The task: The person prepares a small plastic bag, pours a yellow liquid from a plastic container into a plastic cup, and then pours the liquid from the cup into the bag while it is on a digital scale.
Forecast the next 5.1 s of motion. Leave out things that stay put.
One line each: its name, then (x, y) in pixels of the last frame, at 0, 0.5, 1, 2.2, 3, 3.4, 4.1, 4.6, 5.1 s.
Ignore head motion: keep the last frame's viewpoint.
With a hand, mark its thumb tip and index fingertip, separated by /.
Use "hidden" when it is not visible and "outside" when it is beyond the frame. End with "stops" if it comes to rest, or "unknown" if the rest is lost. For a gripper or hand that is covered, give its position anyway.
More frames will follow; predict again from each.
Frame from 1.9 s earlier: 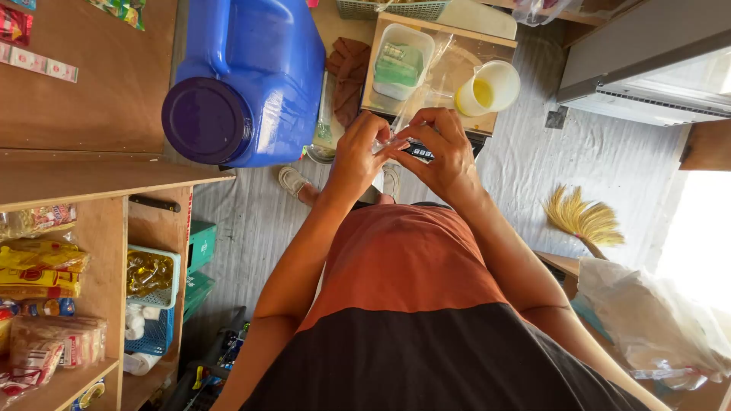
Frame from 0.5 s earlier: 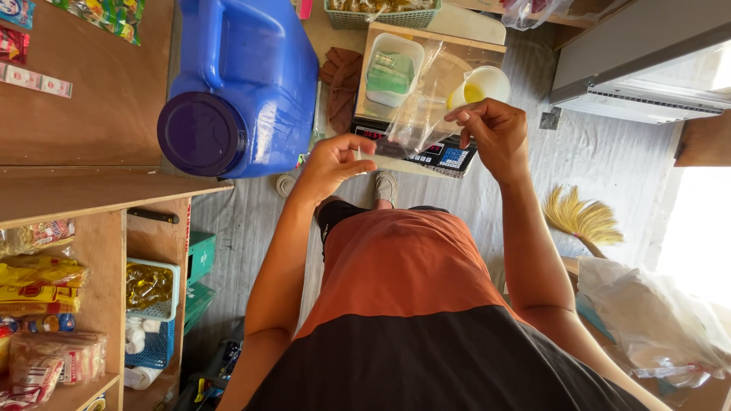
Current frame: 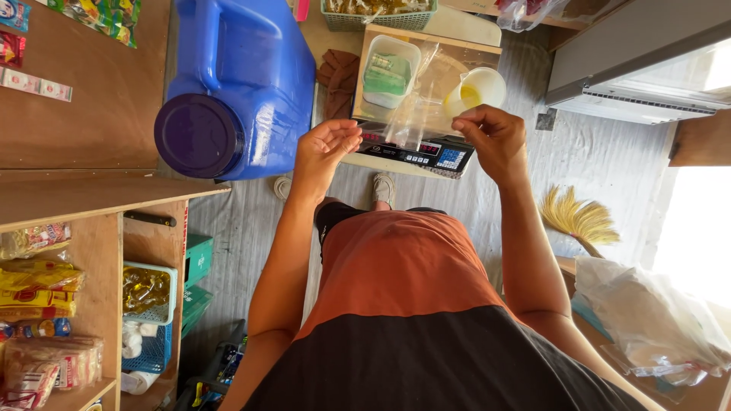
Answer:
clear narrow plastic bag: (407, 127) (405, 128) (386, 119) (386, 118) (380, 123) (379, 131) (395, 123) (394, 130) (394, 117)
left hand: (356, 135)/(357, 124) (348, 126)/(352, 124) (315, 109)/(323, 136) (317, 91)/(327, 87) (340, 117)/(357, 101) (356, 116)/(356, 119) (355, 110)/(365, 98) (334, 114)/(332, 111) (351, 118)/(355, 105)
right hand: (456, 122)/(458, 123) (469, 116)/(465, 127) (447, 139)/(447, 132) (448, 141)/(448, 148) (443, 148)/(445, 147) (434, 159)/(430, 154) (445, 147)/(437, 152) (452, 146)/(447, 149) (456, 145)/(447, 151)

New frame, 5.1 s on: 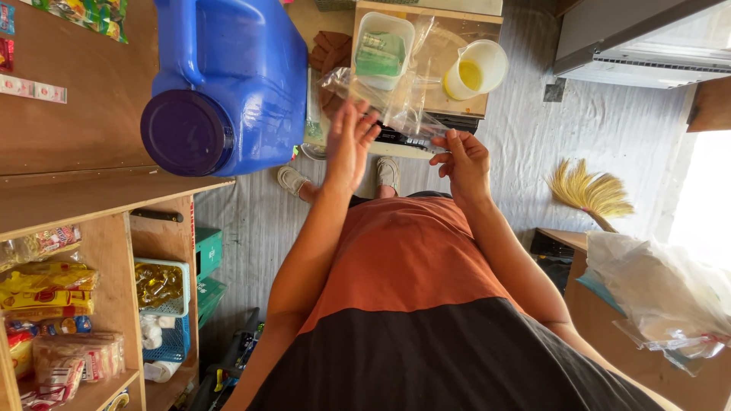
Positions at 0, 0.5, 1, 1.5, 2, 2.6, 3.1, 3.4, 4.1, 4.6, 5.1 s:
clear narrow plastic bag: (383, 107) (371, 105) (417, 86) (423, 76) stops
clear narrow plastic bag: hidden hidden hidden hidden hidden hidden (385, 52) (375, 100) (377, 151) (389, 133) (390, 129)
left hand: (343, 109)/(348, 95) (363, 110)/(371, 106) (390, 110)/(385, 88) (371, 106)/(367, 94) (407, 44)/(392, 28) (395, 47)/(385, 22) (386, 39)/(373, 31) (365, 137)/(354, 122) (362, 183)/(369, 168) (376, 156)/(363, 132) (408, 146)/(394, 120)
right hand: (453, 131)/(445, 138) (429, 148)/(432, 140) (420, 127)/(417, 127) (407, 105)/(421, 95) (406, 122)/(433, 97) (411, 127)/(417, 117) (426, 112)/(411, 115) (428, 96)/(392, 95) (403, 114)/(386, 109) (406, 105)/(402, 120) (393, 122)/(391, 114)

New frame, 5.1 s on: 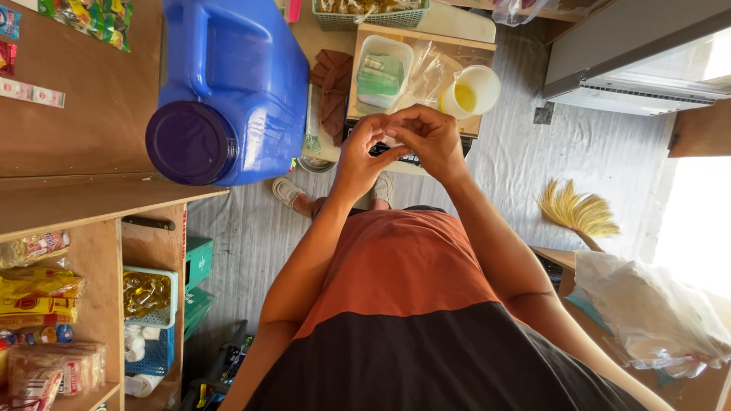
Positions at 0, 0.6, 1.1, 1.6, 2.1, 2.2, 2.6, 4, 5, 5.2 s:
clear narrow plastic bag: (389, 135) (404, 146) (403, 133) (398, 133) (400, 134) (395, 138) (391, 132) (393, 149) (399, 155) (393, 158)
left hand: (406, 152)/(394, 126) (397, 163)/(384, 156) (362, 136)/(366, 150) (348, 148)/(331, 151) (353, 150)/(351, 133) (342, 145)/(346, 148) (327, 123)/(338, 147) (375, 149)/(370, 142) (376, 166)/(379, 140) (376, 157)/(368, 127)
right hand: (392, 128)/(391, 121) (423, 111)/(421, 118) (438, 105)/(429, 123) (457, 104)/(449, 102) (452, 121)/(453, 116) (449, 122)/(449, 113) (445, 122)/(448, 126) (384, 171)/(392, 121) (401, 176)/(382, 158) (396, 180)/(379, 167)

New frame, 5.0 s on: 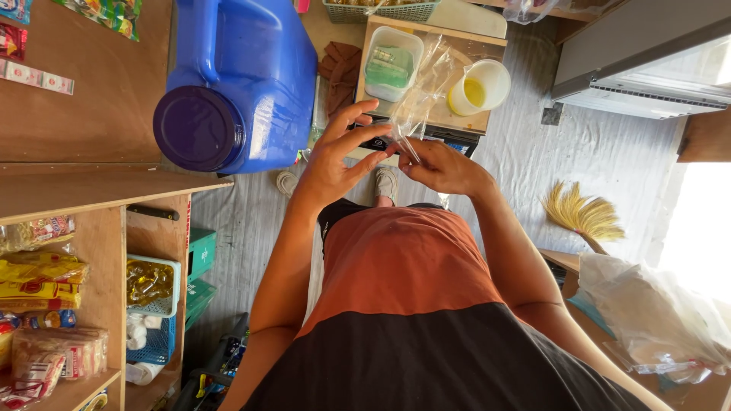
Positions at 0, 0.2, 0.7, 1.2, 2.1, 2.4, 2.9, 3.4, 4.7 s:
clear narrow plastic bag: (407, 150) (400, 151) (399, 150) (399, 149) (390, 146) (384, 149) (402, 139) (396, 135) (391, 139)
left hand: (383, 159)/(387, 132) (383, 151)/(377, 119) (377, 145)/(366, 125) (382, 151)/(374, 132) (351, 130)/(362, 130) (347, 131)/(352, 135) (343, 141)/(348, 132) (340, 134)/(344, 126) (400, 163)/(391, 115)
right hand: (408, 170)/(389, 152) (403, 174)/(385, 161) (402, 171)/(384, 158) (405, 171)/(386, 161) (418, 155)/(415, 166) (421, 155)/(422, 162) (459, 138)/(458, 137) (454, 138)/(454, 134) (402, 152)/(399, 153)

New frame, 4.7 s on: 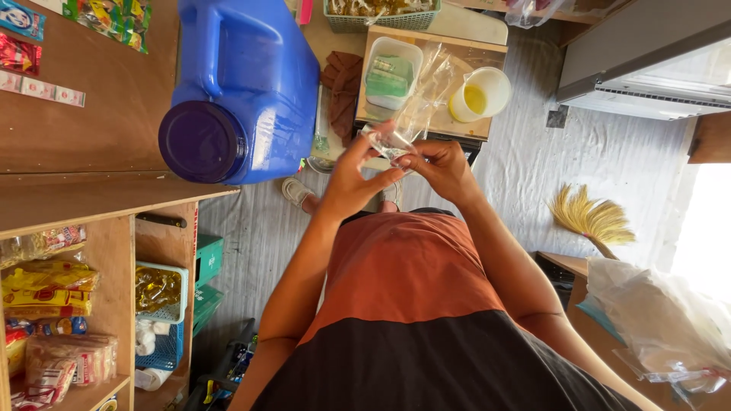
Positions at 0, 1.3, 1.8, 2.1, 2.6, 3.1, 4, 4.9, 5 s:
clear narrow plastic bag: (391, 146) (387, 146) (396, 160) (397, 156) (397, 156) (404, 148) (413, 131) stops
left hand: (399, 171)/(390, 123) (409, 151)/(393, 140) (415, 176)/(418, 127) (397, 157)/(403, 139) (405, 163)/(403, 148) (402, 156)/(402, 141) (385, 160)/(392, 147) (349, 146)/(353, 158) (350, 143)/(356, 149)
right hand: (402, 159)/(399, 160) (388, 179)/(395, 145) (396, 186)/(391, 175) (398, 184)/(391, 171) (393, 177)/(390, 162) (413, 170)/(422, 140) (432, 144)/(436, 137) (468, 102)/(464, 113) (465, 104)/(460, 110)

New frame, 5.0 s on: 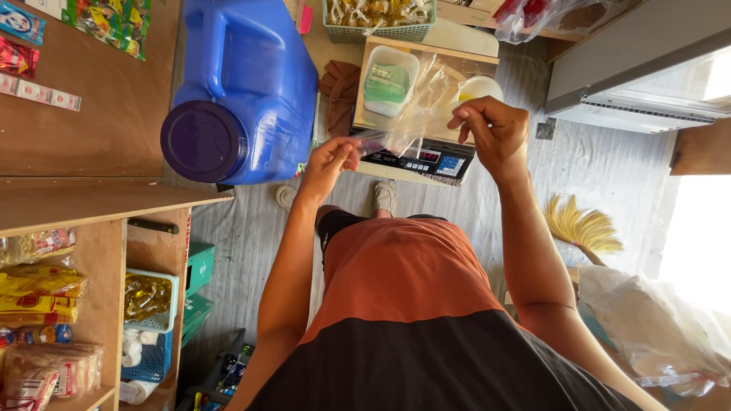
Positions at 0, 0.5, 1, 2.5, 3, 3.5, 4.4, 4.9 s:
clear narrow plastic bag: (405, 131) (397, 137) (390, 134) (401, 133) (397, 131) (389, 124) (381, 122) (381, 120)
translucent plastic cup of yellow liquid: (479, 94) (479, 94) (479, 94) (472, 108) (475, 110) (450, 103) (424, 96) (420, 96)
left hand: (349, 145)/(354, 151) (416, 142)/(407, 112) (403, 138)/(397, 120) (420, 133)/(411, 120) (414, 132)/(404, 118) (405, 122)/(393, 107) (401, 124)/(387, 104) (400, 122)/(386, 103)
right hand: (461, 107)/(456, 113) (404, 153)/(406, 129) (406, 150)/(407, 141) (441, 125)/(494, 93) (452, 131)/(490, 86) (452, 137)/(452, 63) (442, 128)/(417, 52) (442, 127)/(413, 53)

